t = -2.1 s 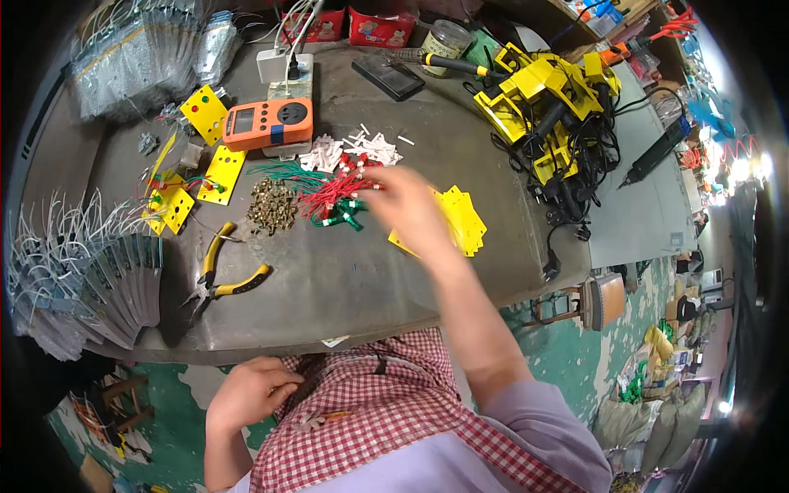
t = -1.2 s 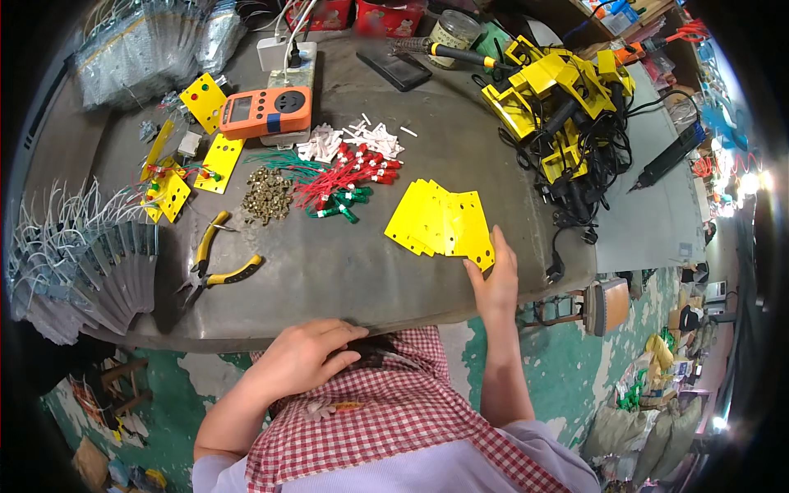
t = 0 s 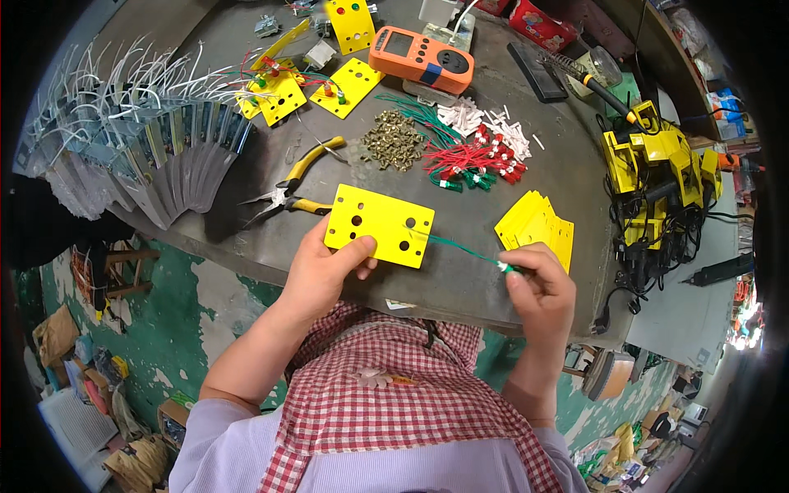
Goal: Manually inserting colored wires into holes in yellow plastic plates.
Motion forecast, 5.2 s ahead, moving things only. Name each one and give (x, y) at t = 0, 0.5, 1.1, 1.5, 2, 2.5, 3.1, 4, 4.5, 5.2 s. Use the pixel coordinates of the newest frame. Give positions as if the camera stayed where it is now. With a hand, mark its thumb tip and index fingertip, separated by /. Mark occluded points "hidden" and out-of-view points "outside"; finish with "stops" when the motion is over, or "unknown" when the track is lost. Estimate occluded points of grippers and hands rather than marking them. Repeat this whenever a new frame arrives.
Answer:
yellow plastic plate with holes: (380, 227) (370, 221) (374, 229) (381, 235) (390, 236) (403, 262) (375, 212) (381, 213) (384, 213) (401, 236)
green wired indicator light: (496, 263) (481, 276) (477, 276) (473, 288) (454, 272) (424, 244) (402, 238) (406, 239) (409, 240) (426, 259)
red wired indicator light: hidden hidden hidden hidden hidden hidden (506, 183) (551, 216) (518, 238) (441, 239)
left hand: (371, 239)/(372, 227) (365, 240)/(359, 223) (365, 249)/(363, 221) (370, 254)/(375, 228) (382, 260)/(384, 240) (403, 282)/(408, 266) (377, 231)/(384, 230) unknown
right hand: (509, 276)/(507, 255) (494, 287)/(492, 267) (493, 288)/(489, 270) (487, 293)/(485, 275) (454, 288)/(470, 272) (415, 282)/(436, 264) (510, 192)/(519, 181) (569, 220)/(575, 209) (524, 248)/(532, 234) (435, 263)/(459, 251)

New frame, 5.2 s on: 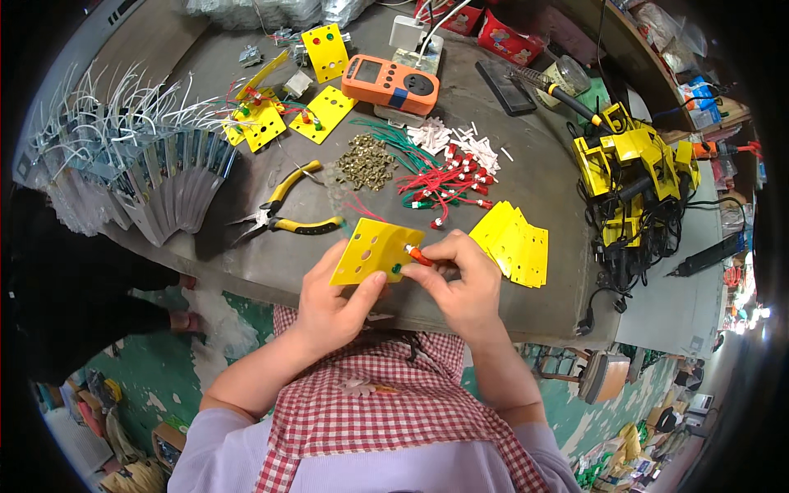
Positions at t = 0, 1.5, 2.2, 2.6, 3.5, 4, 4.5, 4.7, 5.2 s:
yellow plastic plate with holes: (376, 251) (403, 340) (255, 83) (247, 101) stops
yellow plastic plate with holes: (529, 255) (529, 255) (529, 255) (530, 265) (539, 258) (366, 253) (357, 235) (363, 235) (428, 258)
green wired indicator light: (396, 269) hidden hidden hidden hidden (266, 114) stops
red wired indicator light: (413, 251) hidden hidden hidden hidden (255, 125) stops
green wired indicator light: hidden hidden hidden hidden hidden hidden (435, 246) (449, 241) (461, 196)
left hand: (376, 275)/(379, 254) (387, 320)/(382, 307) (307, 351)/(299, 342) (331, 354)/(343, 323) (403, 354)/(418, 330) (365, 269)/(363, 248) (338, 242)/(345, 229) (344, 241)/(351, 228) (405, 258)/(412, 239)
right hand: (405, 272)/(427, 259) (391, 330)/(371, 268) (302, 94)/(329, 35) (524, 287)/(560, 264) (542, 280)/(547, 269) (423, 227)/(429, 216) (441, 255)/(435, 235) (454, 247)/(449, 226) (466, 203)/(451, 182)

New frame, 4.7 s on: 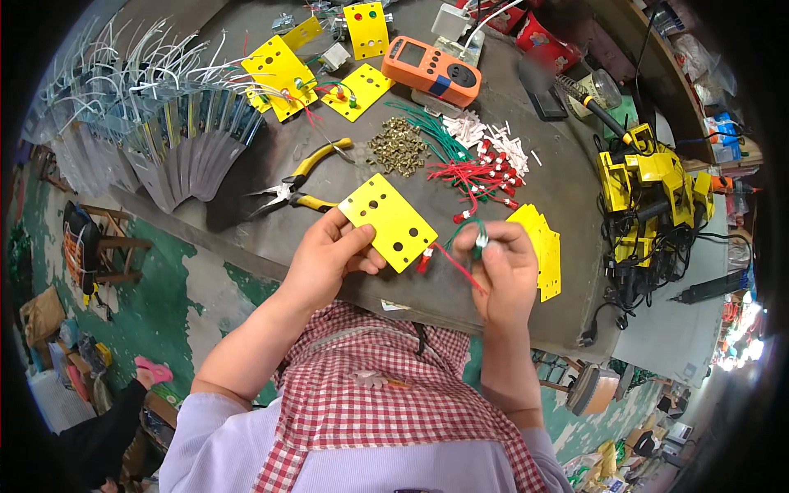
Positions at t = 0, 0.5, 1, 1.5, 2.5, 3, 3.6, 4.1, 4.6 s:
yellow plastic plate with holes: (387, 222) (459, 254) (426, 234) (457, 307) (405, 215) (404, 218) (408, 232) (412, 254) (390, 233)
green wired indicator light: (481, 239) (496, 194) (511, 231) (469, 264) (508, 261) (467, 276) (431, 265) (430, 280) (410, 258)
left hand: (369, 226)/(375, 213) (437, 252)/(444, 232) (409, 236)/(423, 215) (437, 306)/(438, 293) (395, 224)/(395, 207) (392, 224)/(393, 208) (403, 252)/(414, 256) (403, 273)/(410, 264) (393, 248)/(397, 245)
right hand: (485, 246)/(483, 224) (501, 202)/(487, 179) (495, 237)/(500, 223) (464, 276)/(454, 257) (501, 262)/(508, 251) (463, 280)/(475, 271) (439, 289)/(449, 266) (419, 286)/(438, 243) (458, 222)/(477, 206)

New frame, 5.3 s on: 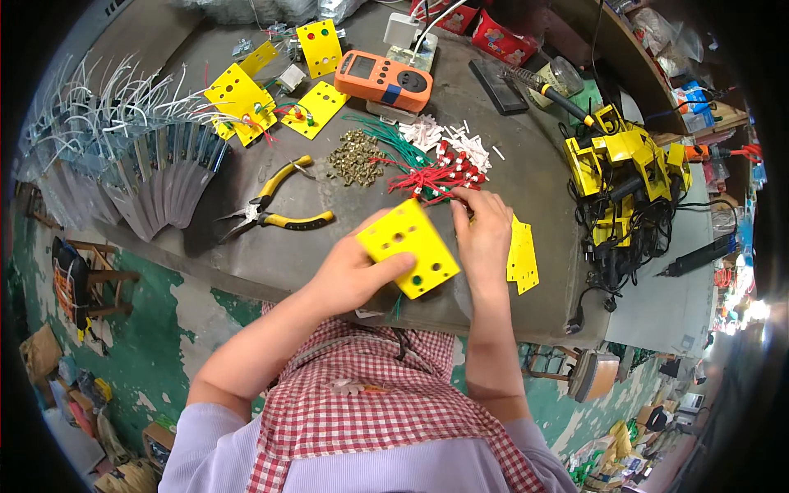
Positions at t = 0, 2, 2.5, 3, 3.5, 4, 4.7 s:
yellow plastic plate with holes: (408, 248) (381, 225) (401, 265) (422, 355) (421, 319) (252, 99) (305, 102)
green wired indicator light: (415, 281) (396, 254) (411, 290) (409, 338) (369, 322) hidden hidden
red wired indicator light: (451, 195) (425, 250) (439, 264) (420, 324) hidden hidden hidden
left hand: (412, 252)/(416, 229) (382, 231)/(393, 236) (404, 289)/(413, 275) (383, 319)/(380, 304) (353, 333)/(337, 324) (283, 349)/(278, 342) (415, 321)/(443, 284)
right hand: (456, 207)/(459, 195) (419, 270)/(429, 247) (419, 279)/(438, 264) (445, 336)/(439, 328) (372, 336)/(377, 331) (264, 55)/outside (533, 281)/(533, 267)

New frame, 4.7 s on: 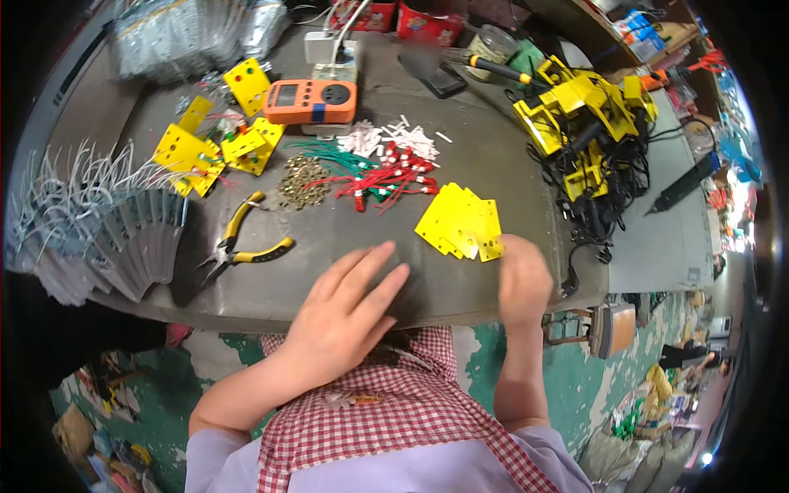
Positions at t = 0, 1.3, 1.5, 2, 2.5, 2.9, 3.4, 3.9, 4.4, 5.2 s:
yellow plastic plate with holes: (487, 229) (304, 242) (306, 242) (311, 244) (339, 286) (283, 262) (285, 246) (305, 248) (310, 248) (403, 335)
green wired indicator light: hidden (436, 219) (417, 247) (388, 260) (354, 288) (305, 279) (301, 263) (316, 267) (325, 274) (376, 328)
red wired indicator light: hidden (345, 211) (345, 211) (345, 211) (345, 211) (345, 211) (369, 222) (385, 234) (332, 254) (388, 309)
left hand: (386, 323)/(401, 282) (302, 257)/(303, 243) (305, 258)/(302, 243) (313, 268)/(306, 250) (338, 306)/(344, 287) (284, 293)/(297, 284) (277, 264)/(294, 262) (287, 267)/(302, 269) (310, 282)/(316, 272) (352, 326)/(366, 285)
right hand: (503, 255)/(499, 241) (447, 230)/(448, 213) (432, 254)/(431, 233) (401, 265)/(408, 248) (349, 299)/(367, 259) (315, 262)/(332, 247) (369, 230)/(367, 203) (384, 241)/(385, 218) (361, 270)/(345, 255) (403, 314)/(403, 305)

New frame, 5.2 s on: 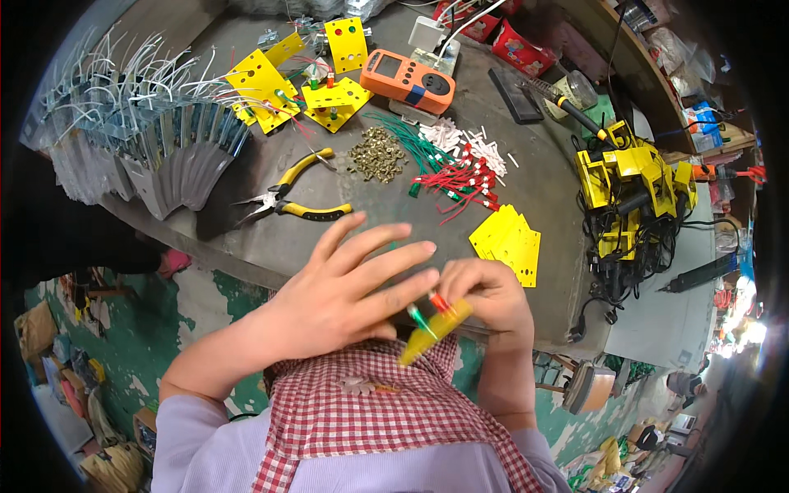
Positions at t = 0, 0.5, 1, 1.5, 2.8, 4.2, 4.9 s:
yellow plastic plate with holes: (435, 332) (409, 347) (375, 208) (344, 236) (296, 83) stops
yellow plastic plate with holes: (528, 259) (528, 259) (528, 259) (528, 259) (326, 225) (352, 211) (379, 242)
green wired indicator light: (418, 317) (389, 323) hidden hidden hidden hidden hidden
green wired indicator light: (415, 189) (415, 189) (415, 189) hidden (417, 186) (422, 272) (415, 268)
left hand: (397, 308)/(432, 272) (378, 310)/(364, 298) (282, 313)/(257, 305) (239, 315)/(223, 320) (329, 237)/(339, 228) (359, 232)/(370, 235) (391, 272)/(400, 277)
right hand: (448, 311)/(452, 302) (382, 315)/(367, 284) (314, 290)/(320, 279) (311, 260)/(303, 256) (424, 193)/(423, 181) (423, 292)/(436, 276) (404, 280)/(430, 267)

